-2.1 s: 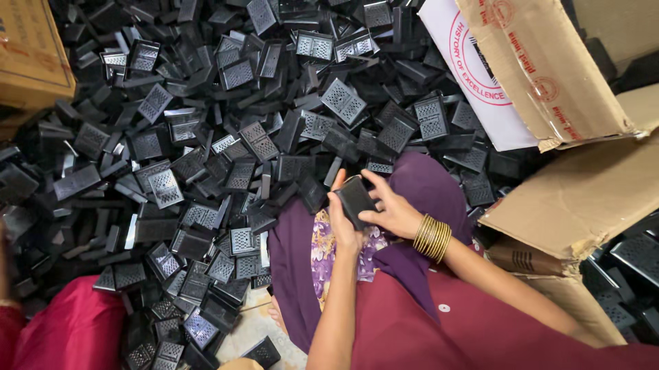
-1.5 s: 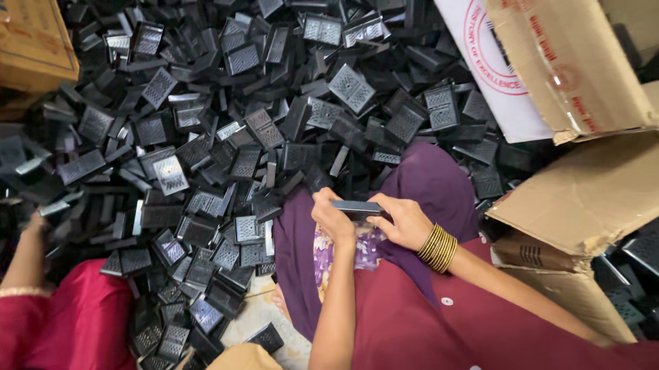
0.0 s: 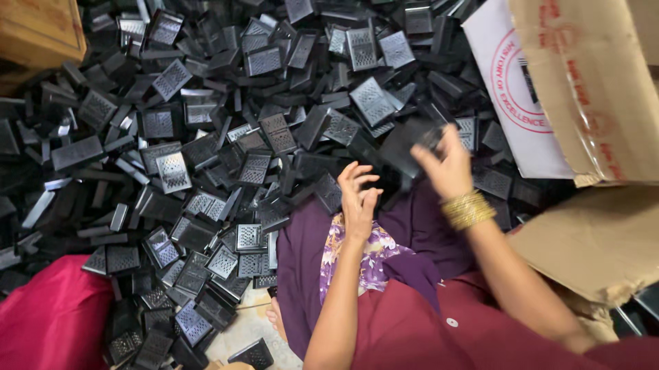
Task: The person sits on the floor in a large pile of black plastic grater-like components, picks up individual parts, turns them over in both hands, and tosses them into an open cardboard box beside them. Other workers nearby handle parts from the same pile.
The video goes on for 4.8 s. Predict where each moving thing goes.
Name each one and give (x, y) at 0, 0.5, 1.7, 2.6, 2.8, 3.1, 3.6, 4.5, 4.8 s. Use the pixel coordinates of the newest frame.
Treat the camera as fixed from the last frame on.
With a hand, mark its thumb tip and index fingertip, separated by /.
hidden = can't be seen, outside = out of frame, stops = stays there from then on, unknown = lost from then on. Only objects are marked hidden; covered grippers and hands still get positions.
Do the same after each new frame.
black perforated grater part: (412, 144) (377, 179) (347, 213) (364, 199) (376, 197) (372, 195) (370, 197) (373, 206) (365, 206)
black plastic grater cover: hidden hidden (394, 186) (413, 177) hidden hidden hidden hidden hidden
left hand: (372, 188)/(358, 166) (360, 179)/(374, 166) (307, 193)/(342, 173) (339, 184)/(354, 166) (351, 186)/(365, 168) (350, 184)/(363, 167) (350, 184)/(361, 167) (350, 182)/(354, 180) (326, 190)/(342, 199)
right hand: (415, 149)/(429, 137) (394, 178)/(391, 163) (418, 207)/(401, 189) (406, 198)/(418, 160) (371, 210)/(378, 165) (366, 210)/(372, 166) (366, 210)/(370, 172) (376, 228)/(375, 178) (378, 218)/(378, 195)

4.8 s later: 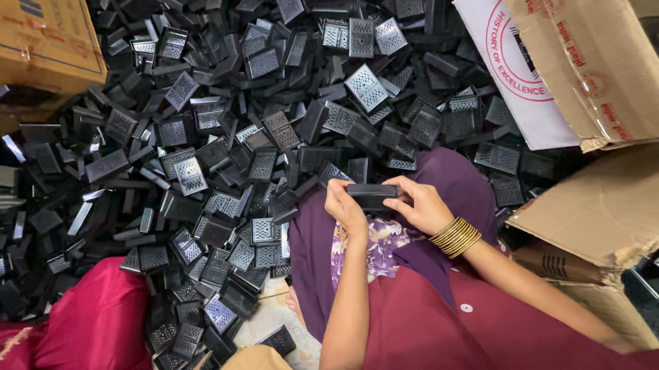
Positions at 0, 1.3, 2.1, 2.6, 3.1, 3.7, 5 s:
black perforated grater part: (372, 194) (429, 109) hidden hidden hidden hidden hidden
left hand: (332, 182)/(350, 189) (329, 178)/(350, 169) (364, 166)/(363, 173) (379, 177)/(369, 173) (377, 175)/(367, 173) (369, 166)/(365, 171) (279, 183)/(310, 150)
right hand: (386, 204)/(384, 182) (453, 127)/(453, 134) (351, 53)/(350, 50) unknown

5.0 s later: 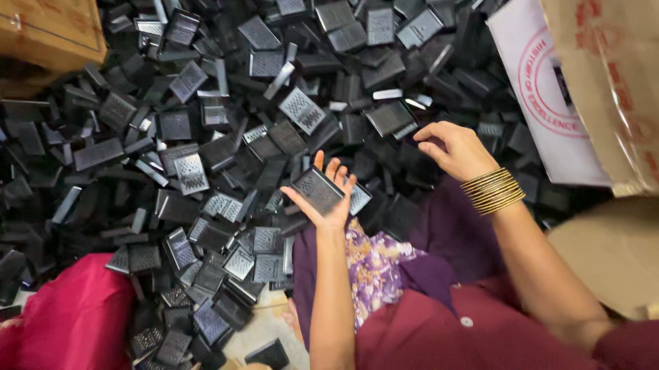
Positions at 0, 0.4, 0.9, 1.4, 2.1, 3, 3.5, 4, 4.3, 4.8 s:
black perforated grater part: (317, 191) (311, 202) (348, 189) (340, 183) (368, 175) (375, 193) (360, 208) (364, 204) (369, 205) outside
left hand: (284, 187)/(320, 156) (290, 210)/(300, 186) (320, 188)/(330, 167) (315, 176)/(331, 157) (348, 172)/(357, 154) (329, 178)/(350, 168) (310, 194)/(337, 204) (317, 188)/(340, 199) (329, 184)/(348, 197) (322, 183)/(340, 169)
right hand: (423, 148)/(421, 139) (406, 190)/(403, 184) (417, 209)/(416, 204) (382, 122)/(373, 115) (369, 194)/(371, 149) (381, 207)/(379, 177) (376, 224)/(375, 206) (379, 222)/(384, 207) (384, 223)/(394, 212) (649, 52)/(636, 26)

